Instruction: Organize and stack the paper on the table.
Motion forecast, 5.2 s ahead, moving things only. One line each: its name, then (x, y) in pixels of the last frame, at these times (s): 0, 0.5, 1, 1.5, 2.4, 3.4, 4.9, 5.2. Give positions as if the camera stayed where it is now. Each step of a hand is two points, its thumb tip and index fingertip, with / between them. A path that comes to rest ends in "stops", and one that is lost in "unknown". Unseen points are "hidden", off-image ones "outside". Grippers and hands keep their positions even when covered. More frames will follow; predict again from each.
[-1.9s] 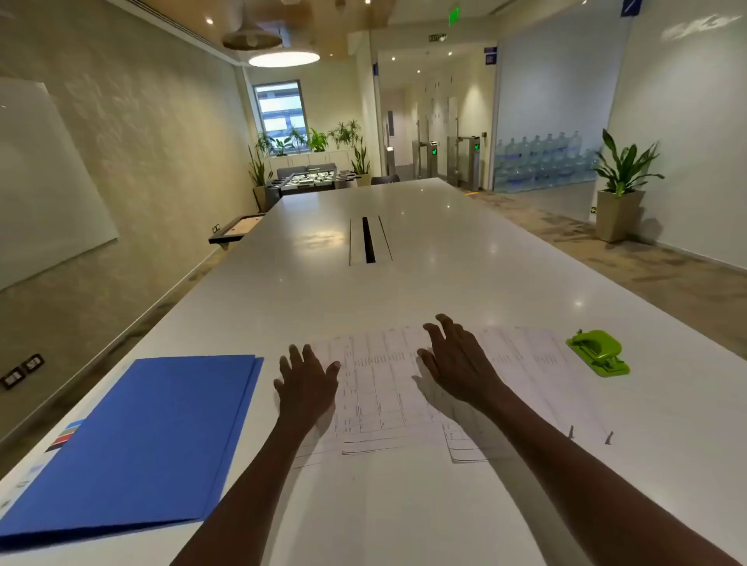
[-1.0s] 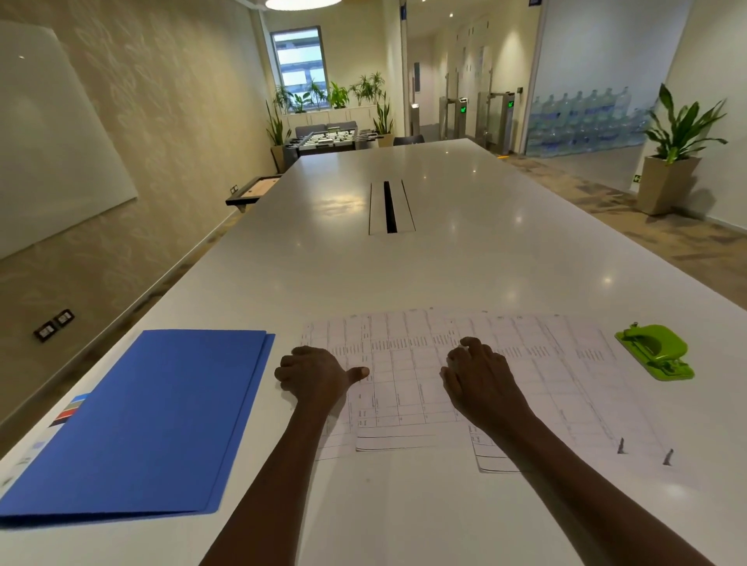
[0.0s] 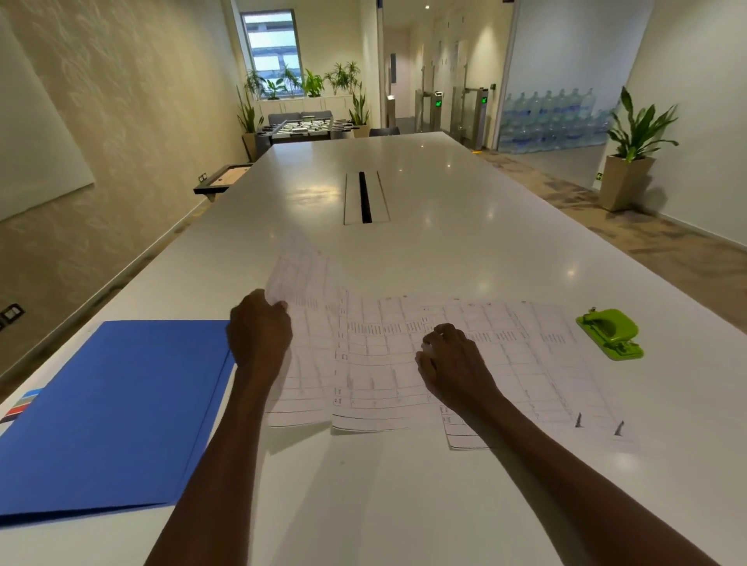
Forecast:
stapled printed paper set: (306, 338) (305, 273) (324, 245) (305, 214) (339, 276) (346, 293) (402, 269) (401, 270)
stapled printed paper set: (519, 368) (519, 368) (510, 375) (523, 363) (529, 336) (534, 188) hidden hidden
left hand: (278, 300)/(266, 303) (273, 252)/(256, 253) (292, 230)/(269, 227) (271, 201)/(246, 198) (299, 248)/(287, 247) (302, 267)/(300, 262) (364, 277)/(354, 271) (371, 293)/(359, 283)
right hand: (427, 352)/(431, 356) (517, 346)/(561, 332) (512, 359)/(576, 357) (530, 351)/(556, 345) (515, 294)/(551, 300) (579, 162)/(569, 169) (454, 276)/(455, 264) (447, 294)/(448, 278)

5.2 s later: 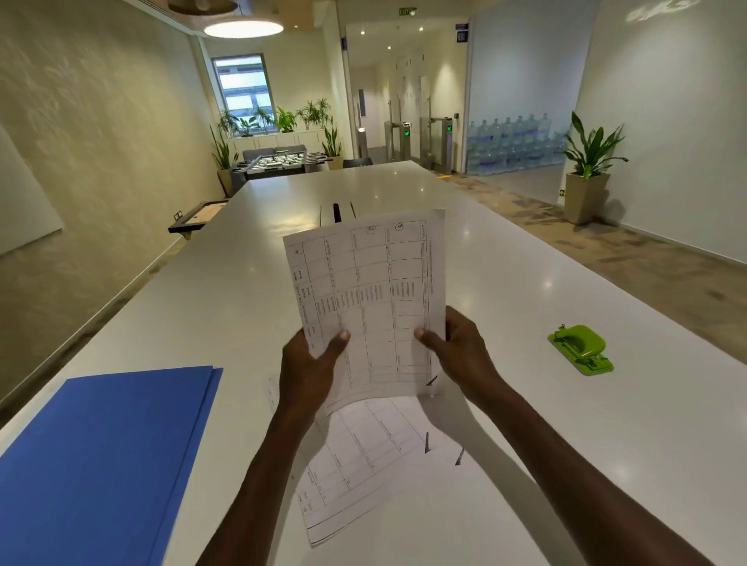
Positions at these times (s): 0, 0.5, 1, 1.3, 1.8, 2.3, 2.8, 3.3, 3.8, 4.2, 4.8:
stapled printed paper set: (371, 306) (309, 278) (278, 299) (280, 299) (287, 299) (288, 301) (284, 297) (279, 304) (281, 310) hidden hidden
stapled printed paper sheets: (364, 460) (360, 453) (379, 435) (399, 425) (415, 412) (413, 411) (418, 401) (440, 343) (389, 291) (365, 322) (380, 270)
left hand: (344, 330)/(333, 321) (288, 310)/(271, 300) (259, 327)/(242, 315) (263, 328)/(245, 316) (270, 330)/(251, 317) (271, 331)/(253, 319) (268, 327)/(250, 315) (259, 331)/(240, 315) (301, 335)/(296, 327) (334, 337)/(338, 332) (334, 299)/(323, 286)
right hand: (419, 326)/(419, 309) (399, 385)/(430, 355) (401, 407)/(456, 376) (421, 400)/(466, 377) (446, 390)/(468, 374) (443, 391)/(470, 370) (444, 390)/(474, 372) (473, 349)/(504, 343) (443, 299)/(455, 276) (421, 322)/(435, 303) (432, 299)/(447, 277)

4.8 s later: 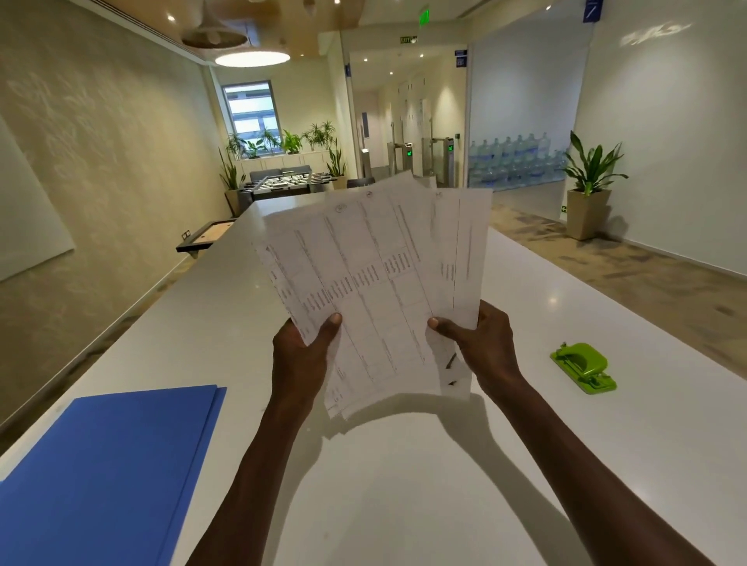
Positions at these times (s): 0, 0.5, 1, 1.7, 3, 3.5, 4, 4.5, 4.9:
stapled printed paper sheets: (379, 292) (387, 322) (383, 329) (384, 314) (412, 317) (401, 320) (404, 333) (401, 345) (414, 325)
left hand: (336, 319)/(325, 306) (347, 322)/(340, 310) (359, 329)/(347, 319) (361, 341)/(350, 328) (344, 322)/(346, 308) (333, 313)/(311, 301) (351, 343)/(335, 340) (354, 380)/(338, 371) (333, 335)/(329, 320)
right hand: (432, 319)/(446, 297) (431, 326)/(440, 305) (416, 341)/(427, 313) (423, 344)/(432, 319) (444, 280)/(454, 229) (479, 296)/(479, 272) (462, 338)/(471, 322) (457, 381)/(462, 364) (470, 327)/(531, 278)

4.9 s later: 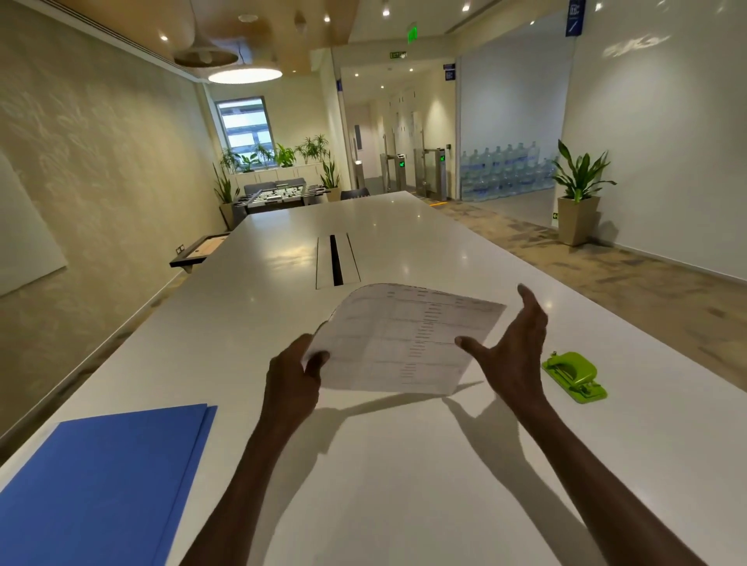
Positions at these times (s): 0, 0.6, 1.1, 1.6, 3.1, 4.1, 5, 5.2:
stapled printed paper sheets: (403, 338) (400, 350) (389, 305) (382, 349) (404, 352) (409, 345) (410, 356) (415, 349)
left hand: (322, 350)/(318, 336) (332, 308)/(257, 259) (364, 324)/(351, 313) (370, 375)/(349, 367) (342, 351)/(327, 333) (356, 316)/(356, 296) (399, 390)/(377, 370) (402, 377)/(382, 356)
right hand: (458, 339)/(517, 289) (442, 325)/(445, 320) (434, 322)/(437, 304) (425, 375)/(430, 358) (469, 337)/(474, 314) (441, 325)/(438, 311) (448, 395)/(451, 374) (461, 378)/(463, 358)

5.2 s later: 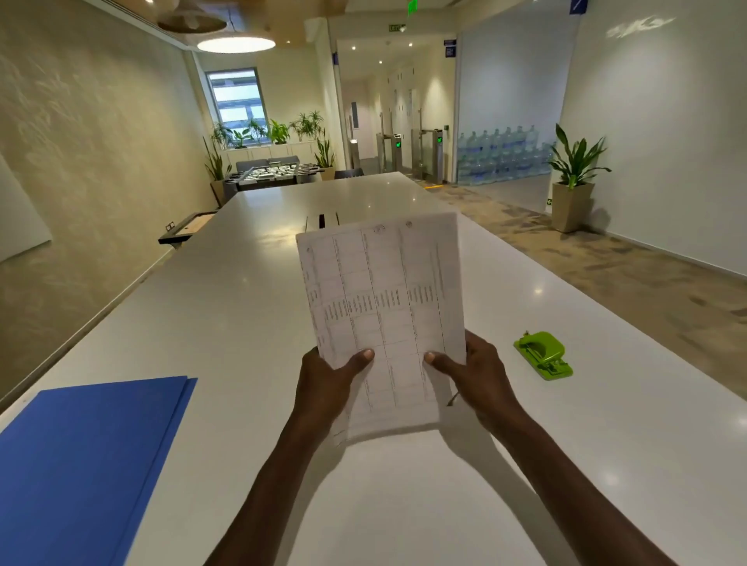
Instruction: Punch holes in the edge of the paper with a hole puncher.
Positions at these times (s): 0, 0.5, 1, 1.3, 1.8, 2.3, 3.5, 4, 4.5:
stapled printed paper sheets: (385, 324) (433, 372) (461, 384) (475, 386) (485, 388) (487, 394) (498, 394) (500, 391) (497, 385)
left hand: (371, 351)/(354, 331) (395, 365)/(397, 362) (414, 381)/(413, 373) (427, 378)/(424, 373) (442, 379)/(441, 374) (438, 385)/(440, 380) (450, 382)/(452, 376) (452, 377)/(456, 372) (453, 374)/(456, 367)
right hand: (428, 353)/(432, 333) (487, 364)/(492, 342) (534, 350)/(535, 347) (557, 326)/(558, 331) (551, 342)/(555, 339) stops

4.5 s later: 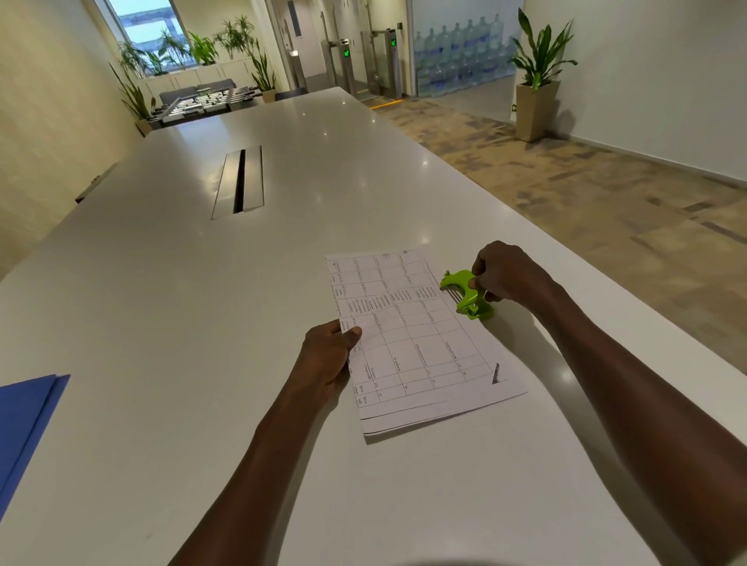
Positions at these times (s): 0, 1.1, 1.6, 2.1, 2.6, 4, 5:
stapled printed paper sheets: (411, 338) (419, 340) (419, 324) (416, 320) (416, 336) (418, 340) (414, 342)
left hand: (359, 334)/(366, 324) (377, 327)/(373, 305) (377, 328)/(377, 316) (377, 323)/(374, 315) (378, 324)/(372, 310) stops
right hand: (468, 284)/(477, 278) (468, 284)/(464, 270) (468, 283)/(464, 271) (469, 284)/(465, 272) (462, 286)/(474, 276) (479, 282)/(484, 280) (430, 233)/(440, 243)

